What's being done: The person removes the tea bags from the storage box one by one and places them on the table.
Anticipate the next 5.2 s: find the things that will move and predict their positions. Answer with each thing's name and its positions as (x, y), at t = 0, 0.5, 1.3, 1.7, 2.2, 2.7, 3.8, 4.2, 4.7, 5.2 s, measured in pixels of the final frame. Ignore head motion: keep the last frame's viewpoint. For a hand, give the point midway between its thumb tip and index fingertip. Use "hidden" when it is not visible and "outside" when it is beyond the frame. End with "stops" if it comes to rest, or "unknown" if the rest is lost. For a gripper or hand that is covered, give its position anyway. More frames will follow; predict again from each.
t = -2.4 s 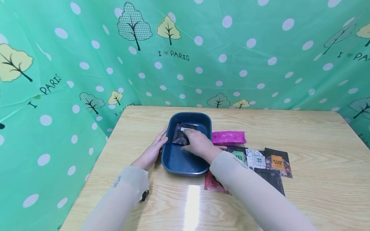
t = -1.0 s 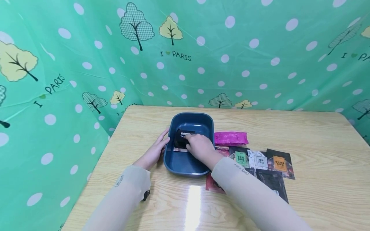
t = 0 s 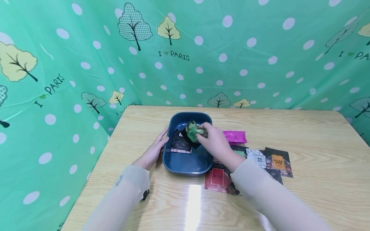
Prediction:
black tea bag with green label: (193, 133) (208, 132) (234, 141) (250, 145) (262, 155) (276, 167) (291, 188) (288, 188) stops
right hand: (196, 132) (209, 129) (239, 135) (253, 139) (267, 146) (285, 159) (296, 178) (293, 176) (289, 175) (290, 176)

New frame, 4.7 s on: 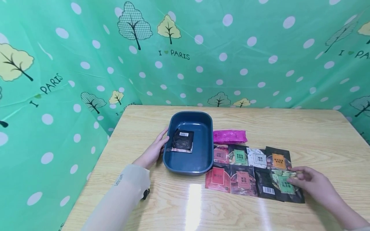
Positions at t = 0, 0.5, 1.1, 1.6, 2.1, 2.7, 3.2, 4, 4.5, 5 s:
right hand: (289, 174) (291, 175) (284, 164) (270, 155) (253, 148) (224, 144) (203, 146) (186, 148) (183, 147) (181, 147)

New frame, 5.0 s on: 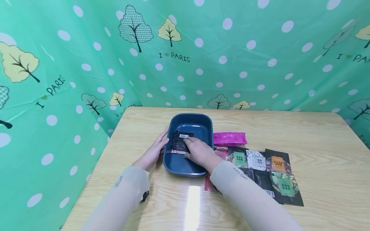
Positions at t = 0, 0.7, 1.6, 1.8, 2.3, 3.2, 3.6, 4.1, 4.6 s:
black tea bag with yellow label: (182, 142) (183, 146) (181, 143) (182, 142) (189, 140) (219, 133) (234, 131) (257, 131) (263, 136)
right hand: (181, 148) (182, 153) (181, 149) (182, 146) (191, 142) (222, 137) (240, 137) (262, 136) (270, 139)

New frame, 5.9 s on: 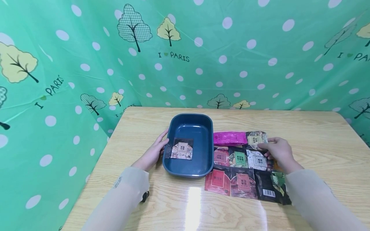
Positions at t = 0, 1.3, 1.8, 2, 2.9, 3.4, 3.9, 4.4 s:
right hand: (263, 143) (264, 142) (258, 132) (251, 128) (198, 132) (185, 141) (184, 145) (183, 146)

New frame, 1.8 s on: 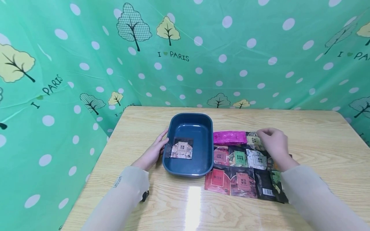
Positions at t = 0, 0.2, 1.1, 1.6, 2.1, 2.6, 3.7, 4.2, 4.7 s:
tea bag with pale pink label: (180, 148) (180, 148) (180, 148) (180, 148) (180, 148) (179, 148) (184, 150) (192, 143) (200, 137)
right hand: (258, 131) (251, 128) (198, 132) (185, 140) (184, 144) (183, 146) (181, 145) (191, 142) (204, 137)

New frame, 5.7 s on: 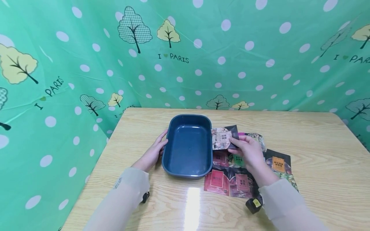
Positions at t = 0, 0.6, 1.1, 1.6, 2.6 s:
tea bag with pale pink label: (225, 137) (246, 136) (268, 137) (279, 143) (276, 145)
right hand: (230, 139) (252, 137) (273, 138) (285, 144) (288, 148)

